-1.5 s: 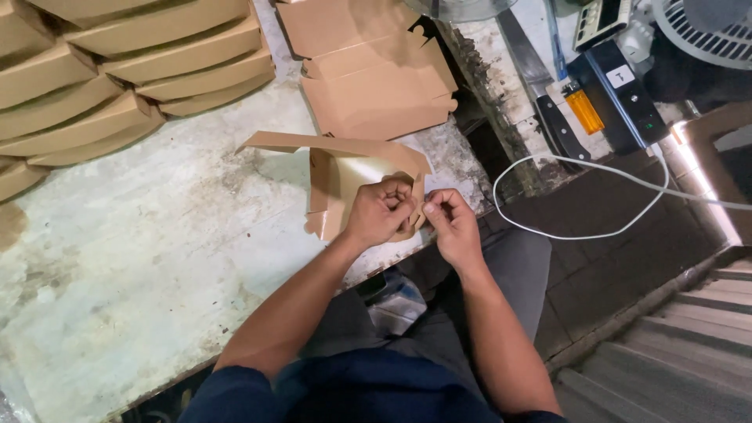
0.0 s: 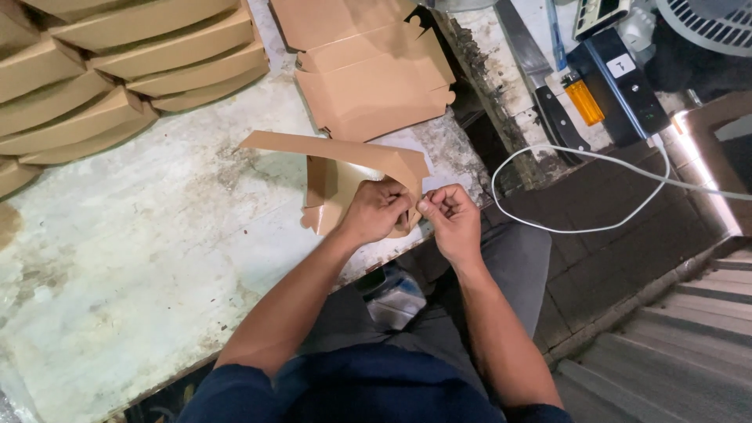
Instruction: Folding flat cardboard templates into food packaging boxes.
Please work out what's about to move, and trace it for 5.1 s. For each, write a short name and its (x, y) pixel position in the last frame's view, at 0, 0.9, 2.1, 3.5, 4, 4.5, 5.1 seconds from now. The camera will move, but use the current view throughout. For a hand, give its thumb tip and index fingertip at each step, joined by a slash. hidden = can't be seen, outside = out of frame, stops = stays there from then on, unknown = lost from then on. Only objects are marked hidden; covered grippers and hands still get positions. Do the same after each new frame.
brown cardboard food box: (355, 179) (366, 188) (380, 171) (376, 186) stops
left hand: (410, 197)/(414, 211) (419, 217)/(414, 207) (373, 226)/(369, 226) (430, 223)/(425, 175) (434, 213)/(433, 198) (424, 210)/(427, 208) (424, 218)/(425, 220)
right hand: (421, 202)/(435, 202) (411, 215)/(434, 184) (451, 181)/(454, 170) (427, 217)/(455, 203) (448, 213)/(464, 197) (456, 204)/(478, 205) (452, 207)/(471, 216)

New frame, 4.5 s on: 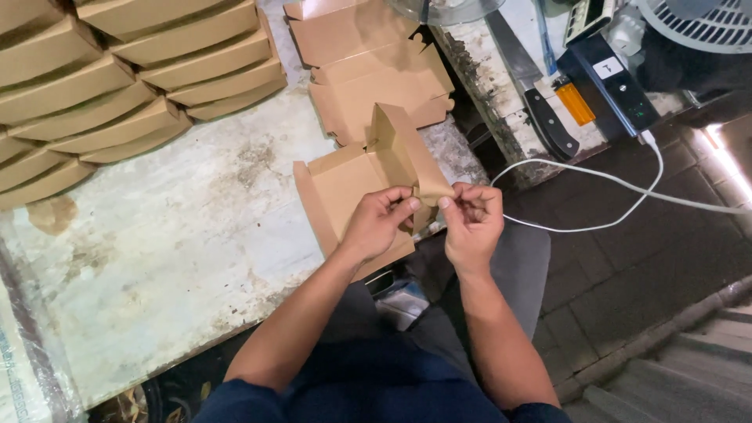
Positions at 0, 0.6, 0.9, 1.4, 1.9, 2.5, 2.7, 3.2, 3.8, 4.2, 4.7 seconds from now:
brown cardboard food box: (378, 182) (374, 182) (372, 181) (368, 182) (365, 179) (392, 182) (396, 180) (374, 194) (396, 230) (422, 150) (415, 147)
left hand: (416, 202)/(420, 200) (416, 210)/(418, 212) (414, 207)/(415, 206) (419, 205)/(422, 203) (420, 209)/(421, 204) (438, 255)/(435, 237) (346, 235)/(306, 210) (324, 199)/(325, 222) (374, 190)/(378, 175) (403, 200)/(371, 171) (445, 204)/(438, 192)
right hand: (446, 196)/(467, 197) (441, 197)/(459, 206) (436, 199)/(453, 193) (439, 201)/(450, 190) (427, 204)/(440, 197) (450, 195)/(477, 160) (449, 196)/(477, 163) (449, 197)/(449, 195) (440, 215)/(452, 195) (461, 195)/(479, 201) (439, 201)/(458, 208)

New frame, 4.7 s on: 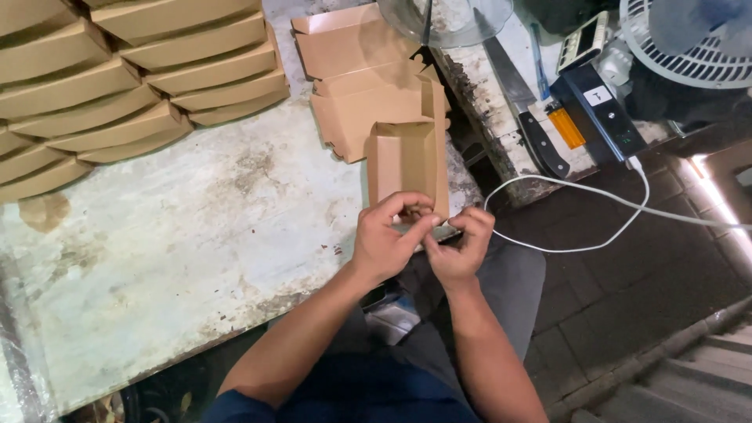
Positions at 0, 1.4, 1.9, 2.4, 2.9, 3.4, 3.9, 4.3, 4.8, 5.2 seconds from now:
brown cardboard food box: (411, 162) (365, 202) (370, 210) (364, 216) (355, 239) (353, 233) (378, 217) (401, 245) (377, 175) (410, 201)
left hand: (439, 218)/(432, 205) (430, 222)/(428, 235) (435, 226)/(432, 232) (435, 230)/(430, 232) (425, 234)/(427, 234) (415, 224)/(424, 230) (397, 222)/(399, 200) (336, 202)/(342, 177) (359, 228)/(352, 206) (374, 274)/(371, 268)
right hand: (433, 216)/(451, 223) (447, 237)/(450, 232) (445, 231)/(445, 228) (442, 229)/(441, 228) (437, 230)/(436, 227) (427, 233)/(440, 216) (450, 223)/(457, 212) (470, 220)/(478, 212) (413, 259)/(424, 218) (400, 257)/(409, 250)

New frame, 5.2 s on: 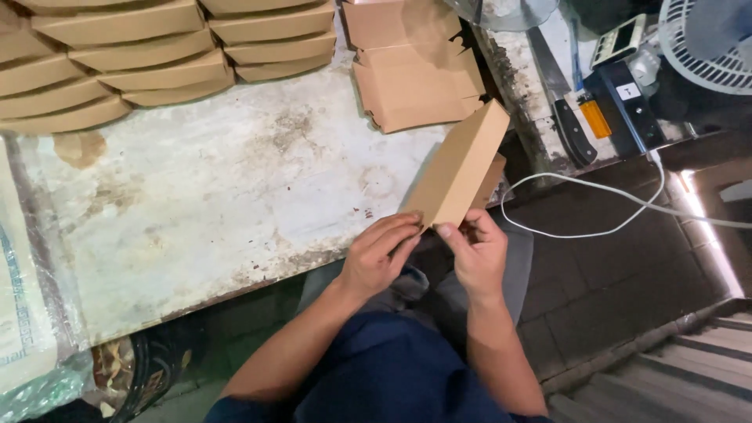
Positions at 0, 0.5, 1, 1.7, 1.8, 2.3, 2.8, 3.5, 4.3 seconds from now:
brown cardboard food box: (461, 170) (472, 184) (477, 179) (494, 195) (492, 202) (520, 220) (480, 113) (460, 95) (466, 99)
left hand: (423, 234)/(422, 227) (434, 236)/(433, 232) (436, 213)/(434, 213) (456, 226)/(461, 223) (463, 234)/(467, 229) (482, 271)/(485, 263) (463, 141)/(465, 136) (439, 116)/(438, 117) (444, 115)/(437, 120)
right hand: (440, 224)/(449, 218) (444, 231)/(455, 232) (446, 221)/(449, 217) (464, 235)/(474, 232) (474, 241)/(483, 239) (486, 268)/(496, 263) (463, 151)/(467, 156) (452, 146)/(459, 150) (454, 146)/(460, 153)

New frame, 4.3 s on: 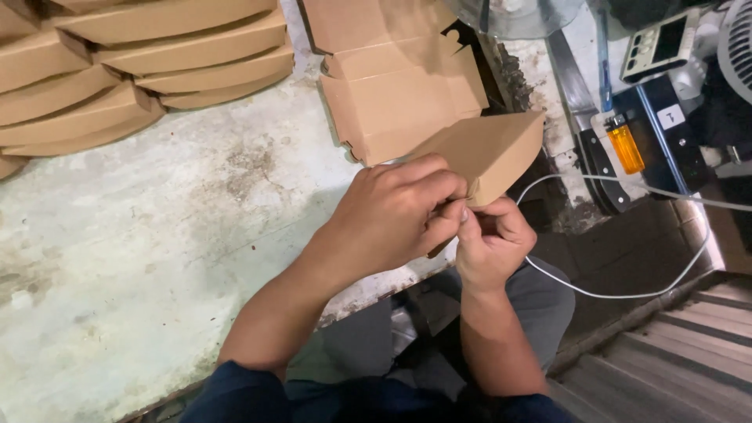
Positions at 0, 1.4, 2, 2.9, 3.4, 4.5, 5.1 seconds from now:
brown cardboard food box: (479, 159) (411, 159) (440, 140) (421, 125) (420, 122) (460, 130) hidden
left hand: (456, 200)/(445, 210) (390, 131)/(392, 102) (402, 190)/(421, 143) (424, 186)/(420, 160) (425, 195)/(423, 175) (414, 202)/(427, 140) unknown
right hand: (461, 205)/(468, 211) (498, 188)/(498, 174) (475, 186)/(509, 137) (426, 195)/(437, 161) (436, 192)/(432, 166) (432, 219)/(473, 197) (433, 167)/(447, 144)

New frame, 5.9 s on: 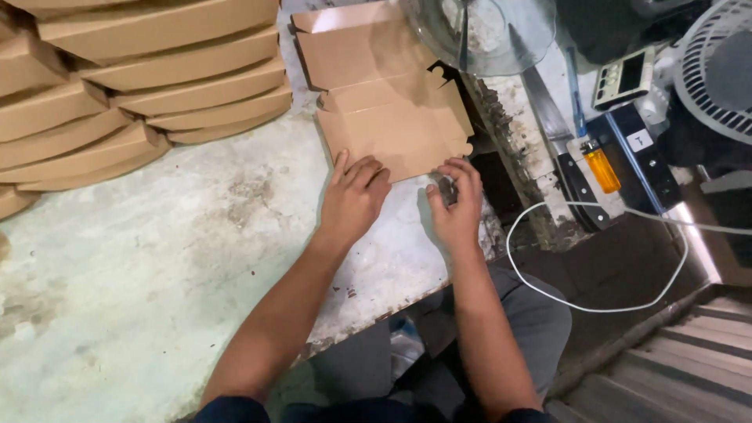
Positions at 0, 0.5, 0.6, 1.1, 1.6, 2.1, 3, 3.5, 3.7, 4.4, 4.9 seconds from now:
flat brown cardboard template: (382, 96) (382, 96) (382, 96) (382, 96) (382, 96) (381, 94) (361, 130) (366, 135) (365, 135) (356, 138) (365, 146)
left hand: (392, 186)/(387, 172) (390, 184)/(382, 176) (389, 183)/(382, 175) (361, 166)/(345, 150) (343, 163)/(326, 143) (345, 162)/(334, 142) (287, 187)/(279, 170) (427, 246)/(417, 228) (427, 241)/(416, 232) (390, 197)/(395, 193) (393, 207)/(396, 203)
right hand: (430, 184)/(440, 168) (441, 176)/(457, 161) (445, 177)/(465, 159) (449, 178)/(471, 161) (445, 178)/(469, 154) (442, 179)/(462, 156) (457, 189)/(462, 179) (446, 199)/(445, 192) (442, 200)/(441, 195) (406, 228)/(398, 215) (408, 220)/(413, 222)

